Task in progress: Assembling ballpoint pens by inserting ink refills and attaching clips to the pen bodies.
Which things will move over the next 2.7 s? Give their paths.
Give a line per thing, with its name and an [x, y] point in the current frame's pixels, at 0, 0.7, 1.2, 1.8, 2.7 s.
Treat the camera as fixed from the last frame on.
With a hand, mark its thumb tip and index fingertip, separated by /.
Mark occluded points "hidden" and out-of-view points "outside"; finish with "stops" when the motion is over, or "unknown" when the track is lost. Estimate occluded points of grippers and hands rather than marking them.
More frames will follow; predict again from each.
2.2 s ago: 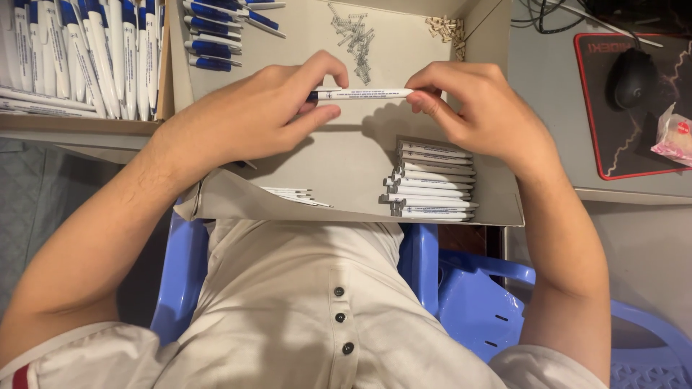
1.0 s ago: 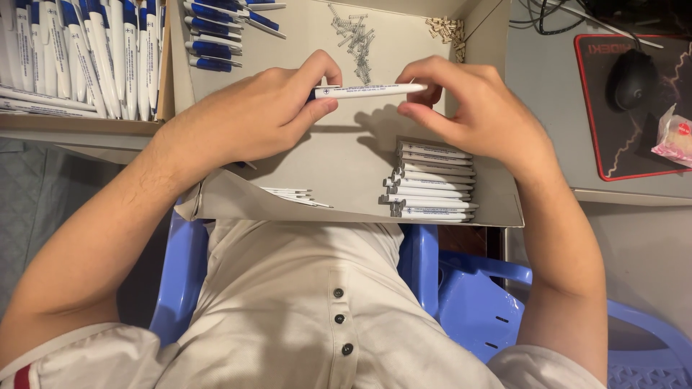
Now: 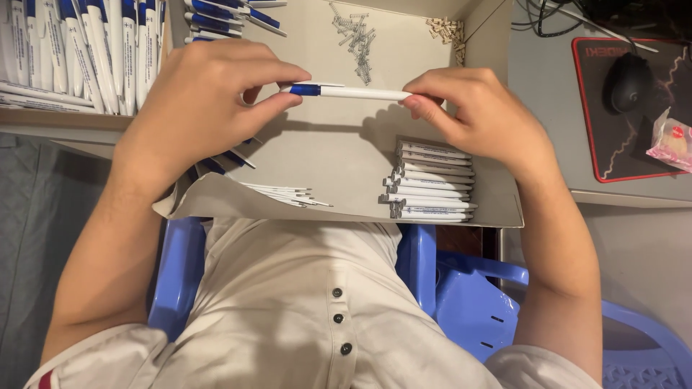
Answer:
left hand: [297, 96]/[303, 85] [300, 100]/[306, 92] [299, 102]/[306, 94] stops

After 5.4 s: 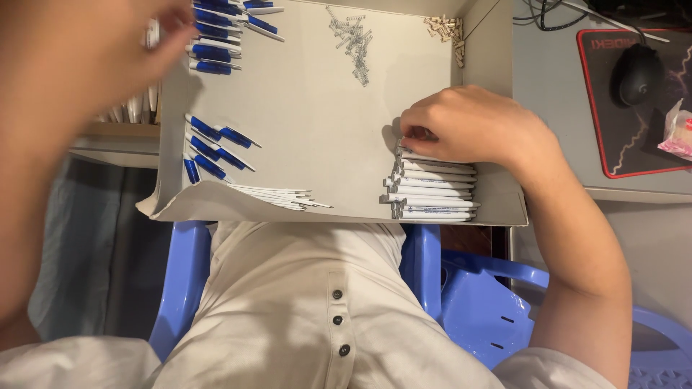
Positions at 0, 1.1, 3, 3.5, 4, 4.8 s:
left hand: [185, 37]/[175, 35] [264, 187]/[265, 190] unknown
right hand: [415, 141]/[423, 145] [412, 133]/[415, 133] stops

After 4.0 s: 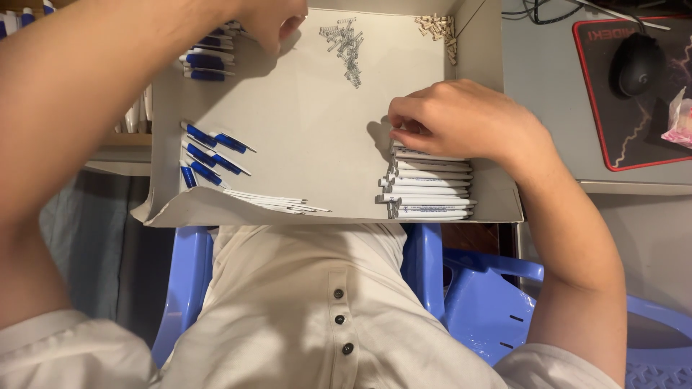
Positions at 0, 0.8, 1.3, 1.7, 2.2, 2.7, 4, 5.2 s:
left hand: [271, 50]/[274, 39] [273, 40]/[281, 41] [298, 40]/[298, 28] [313, 67]/[310, 61] [336, 80]/[362, 61] [344, 83]/[346, 69] [289, 76]/[284, 89] [344, 95]/[339, 73]
right hand: [405, 132]/[412, 130] [405, 133]/[412, 130] [403, 129]/[410, 125] [402, 75]/[393, 67] [363, 89]/[365, 101] [363, 88]/[368, 106] [372, 101]/[375, 108] [363, 91]/[367, 99]

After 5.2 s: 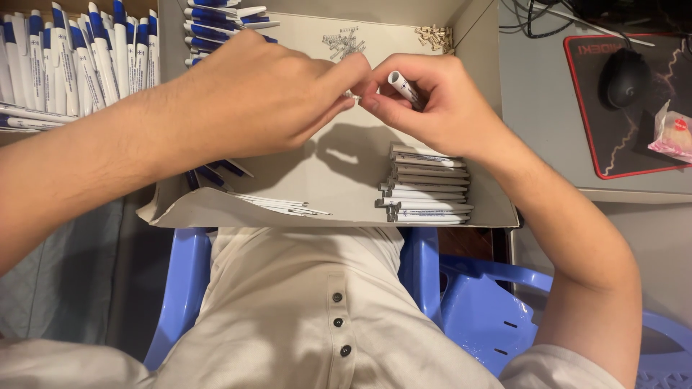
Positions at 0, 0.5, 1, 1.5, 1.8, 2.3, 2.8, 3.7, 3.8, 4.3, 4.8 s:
white pen barrel: [407, 90] [389, 106] [381, 113] [379, 114] [367, 115] [361, 127] [357, 150] [331, 134] [330, 134] [323, 127] [326, 125]
left hand: [345, 101]/[341, 79] [337, 93]/[327, 83] [317, 73]/[316, 94] [332, 90]/[333, 91] [333, 92]/[349, 81] [345, 93]/[329, 91] [355, 145]/[349, 128] [322, 132]/[326, 126] [322, 133]/[325, 125] [318, 119]/[319, 127] [314, 117]/[307, 124]
right hand: [364, 97]/[367, 105] [365, 108]/[346, 101] [358, 117]/[350, 121] [358, 120]/[350, 123] [355, 123]/[353, 126] [353, 135]/[342, 131] [353, 161]/[344, 157] [436, 41]/[427, 39] [433, 39]/[428, 44] [422, 46]/[428, 41] [364, 113]/[358, 109]

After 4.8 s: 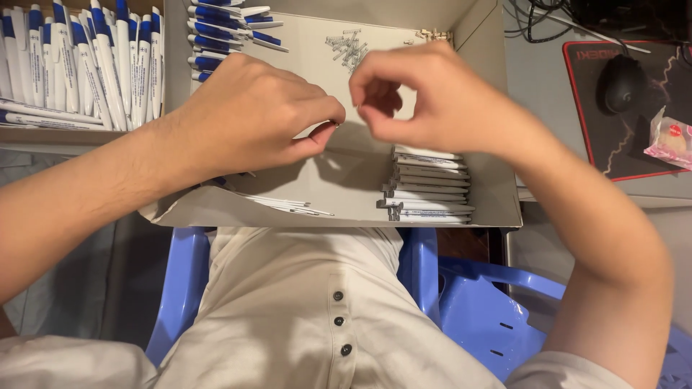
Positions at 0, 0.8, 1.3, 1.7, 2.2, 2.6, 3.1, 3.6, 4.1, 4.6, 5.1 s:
small beige click piece: [358, 108] [337, 119] [336, 121] [335, 121] [334, 115] [335, 117] [336, 120] [333, 122] [333, 126] hidden hidden
blue pen cap with white clip: hidden hidden hidden hidden hidden hidden [238, 145] [243, 144] [300, 104] [332, 121] [333, 126]
left hand: [320, 117]/[313, 124] [322, 119]/[318, 120] [326, 122]/[320, 122] [331, 127]/[318, 122] [315, 115]/[307, 97] [328, 108]/[327, 113] [311, 79]/[308, 85] [225, 138]/[228, 139] [289, 109]/[279, 93] [313, 111]/[332, 100] [300, 111]/[317, 112]
right hand: [371, 115]/[365, 111] [347, 121]/[347, 119] [345, 122]/[344, 119] [341, 123]/[342, 121] [339, 117]/[340, 116] [347, 119]/[342, 117] [340, 128]/[342, 117] [341, 129]/[328, 119] [339, 133]/[327, 128] [336, 135]/[328, 127] [336, 137]/[337, 135]

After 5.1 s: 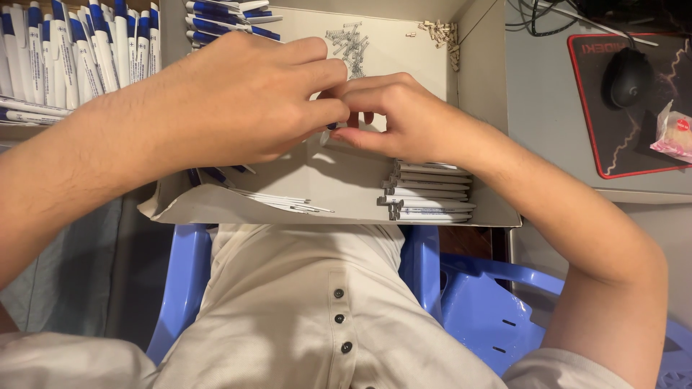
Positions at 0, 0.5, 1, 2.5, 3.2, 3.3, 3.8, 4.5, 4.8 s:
white pen barrel: [327, 135] [333, 114] [357, 96] [357, 97] [353, 98] [353, 96] [359, 98] [356, 97] [361, 92]
blue pen cap with white clip: [331, 123] [320, 102] [298, 95] [287, 91] [287, 101] [288, 95] [293, 99] [293, 94] [292, 93]
left hand: [298, 108]/[315, 109] [280, 90]/[296, 91] [304, 116]/[306, 87] [300, 106]/[292, 98] [307, 122]/[315, 93] [305, 113]/[313, 90] [307, 113]/[321, 99] [304, 104]/[302, 108] [285, 107]/[316, 87]
right hand: [335, 134]/[336, 132] [336, 126]/[336, 130] [343, 98]/[344, 103] [386, 108]/[378, 86] [394, 93]/[381, 91] [394, 93]/[381, 91] [388, 102]/[374, 90] [384, 107]/[377, 93] [390, 95]/[383, 91]

